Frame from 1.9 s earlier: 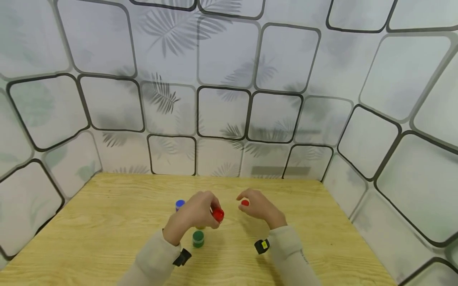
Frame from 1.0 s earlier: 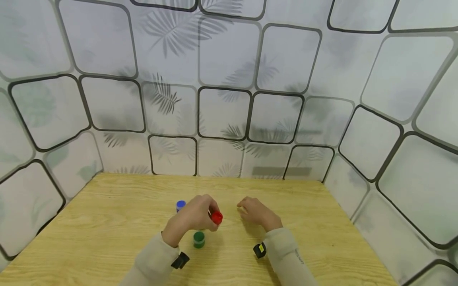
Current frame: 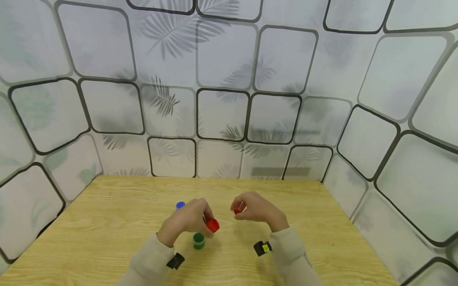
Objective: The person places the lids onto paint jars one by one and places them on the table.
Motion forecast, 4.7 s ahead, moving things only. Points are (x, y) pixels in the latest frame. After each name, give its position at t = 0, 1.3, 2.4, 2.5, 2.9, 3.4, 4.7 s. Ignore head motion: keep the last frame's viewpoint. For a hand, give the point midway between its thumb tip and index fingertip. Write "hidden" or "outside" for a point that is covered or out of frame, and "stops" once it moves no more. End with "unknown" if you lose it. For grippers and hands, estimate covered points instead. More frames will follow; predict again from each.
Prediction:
red paint jar lid: (237, 211) (216, 221) stops
right hand: (233, 215) (216, 221) (216, 222) (216, 221) (215, 221) (215, 221) (213, 216)

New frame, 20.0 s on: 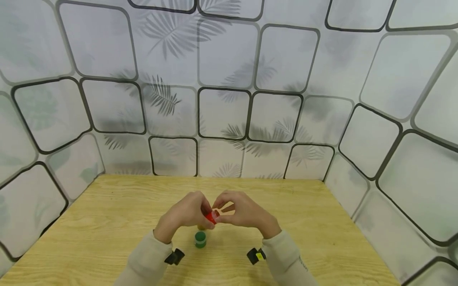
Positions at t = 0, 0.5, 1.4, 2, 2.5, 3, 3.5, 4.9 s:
red paint jar: (211, 218) (210, 217) (211, 216) (211, 216) (214, 216) (218, 215) (231, 207) (234, 210)
red paint jar lid: (215, 215) (214, 215) (215, 214) (215, 213) (217, 213) (222, 213) (232, 205) (235, 206)
left hand: (213, 225) (214, 224) (214, 223) (215, 223) (217, 223) (221, 221) (229, 211) (231, 209)
right hand: (214, 215) (214, 217) (213, 215) (214, 215) (216, 215) (224, 209) (244, 197) (246, 199)

